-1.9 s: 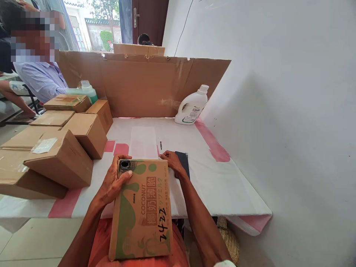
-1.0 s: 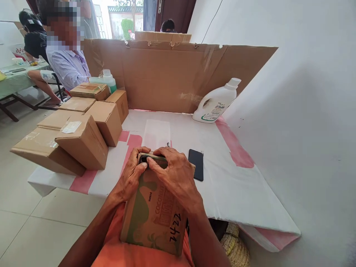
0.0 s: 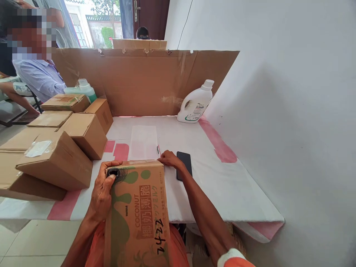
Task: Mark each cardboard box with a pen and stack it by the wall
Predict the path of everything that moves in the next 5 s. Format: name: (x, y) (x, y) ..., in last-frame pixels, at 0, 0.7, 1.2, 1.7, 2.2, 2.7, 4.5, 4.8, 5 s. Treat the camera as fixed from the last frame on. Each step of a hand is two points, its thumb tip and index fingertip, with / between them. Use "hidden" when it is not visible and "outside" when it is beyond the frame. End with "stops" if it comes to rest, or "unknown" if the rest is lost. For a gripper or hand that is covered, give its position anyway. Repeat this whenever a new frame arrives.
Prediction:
green-printed coconut cardboard box: (138, 214) (143, 223) (138, 227) (137, 227) (137, 227) (140, 218) hidden hidden hidden
black and clear pen: (160, 160) (154, 174) (148, 199) (143, 200) (153, 200) (194, 146) (161, 159) stops
black smartphone: (185, 164) (185, 164) (185, 164) (185, 164) (185, 164) (185, 164) (128, 210) (126, 208) (122, 209)
left hand: (113, 172)/(118, 166) (125, 181)/(127, 168) (130, 191)/(128, 165) (130, 190)/(128, 165) (129, 191)/(128, 165) (127, 188)/(126, 164) unknown

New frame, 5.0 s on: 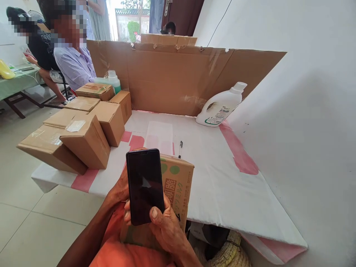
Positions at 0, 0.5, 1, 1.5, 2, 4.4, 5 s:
green-printed coconut cardboard box: hidden (137, 208) (157, 195) (152, 179) (164, 177) (250, 112) (241, 117)
black smartphone: (145, 185) (163, 187) (202, 171) (197, 172) stops
right hand: (151, 210)/(137, 191) (174, 205)/(155, 192) (203, 167)/(203, 179) (200, 181)/(205, 178) (183, 178)/(179, 176) (232, 138)/(232, 137) (155, 150)/(155, 152)

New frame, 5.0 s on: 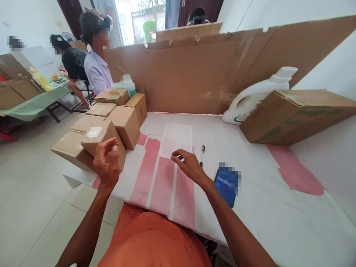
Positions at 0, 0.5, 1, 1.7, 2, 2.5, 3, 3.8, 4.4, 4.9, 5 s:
narrow cardboard box with white label: (105, 139) (105, 139) (135, 143) (183, 149) (187, 143) (165, 145) (168, 150) (174, 142) (164, 190) (166, 200) (162, 201)
left hand: (119, 148)/(118, 142) (106, 170)/(90, 160) unknown
right hand: (173, 157)/(172, 159) (169, 172)/(168, 173) (128, 161)/(134, 146) (164, 179)/(175, 163) (165, 167)/(170, 157) (182, 158)/(180, 154) (190, 159)/(176, 156) (206, 145)/(185, 133) (177, 165)/(170, 154) (172, 163)/(178, 152) (170, 163)/(177, 155)

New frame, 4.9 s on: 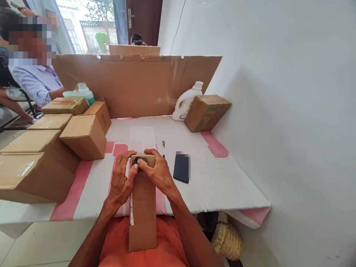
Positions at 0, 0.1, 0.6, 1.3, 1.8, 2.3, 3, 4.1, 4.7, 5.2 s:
black and clear pen: (164, 150) (164, 150) (164, 150) (164, 150) (161, 153) (169, 150) (154, 157) (159, 164) (162, 165) (178, 136)
left hand: (135, 164)/(136, 154) (133, 163)/(135, 154) (140, 161)/(143, 155) (139, 163)/(141, 156) (139, 165)/(139, 156) (145, 172)/(141, 157) (143, 170)/(140, 155) stops
right hand: (137, 160)/(141, 150) (136, 161)/(141, 152) (142, 161)/(147, 155) (159, 153)/(154, 154) (166, 148)/(162, 150) (164, 148)/(166, 150) (166, 161)/(159, 144) (149, 162)/(149, 165) (150, 165)/(151, 170) (164, 135)/(163, 141)

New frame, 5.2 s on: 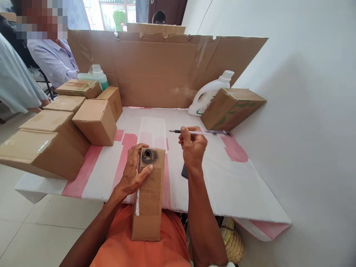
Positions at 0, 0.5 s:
black and clear pen: (199, 132) (174, 144)
right hand: (179, 129)/(176, 135) (174, 147)/(179, 150)

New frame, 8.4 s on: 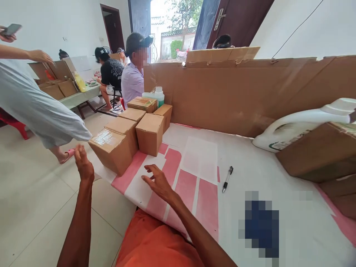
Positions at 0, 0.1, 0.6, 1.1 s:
wide plain taped cardboard box: (111, 151) (112, 151) (150, 168) (181, 170)
left hand: (80, 148)/(83, 143) (82, 150)/(96, 148) (142, 201)/(142, 183) (170, 182)/(165, 164)
right hand: (143, 175)/(142, 168) (133, 179)/(136, 164) (161, 182)/(166, 167) (198, 201)/(212, 183)

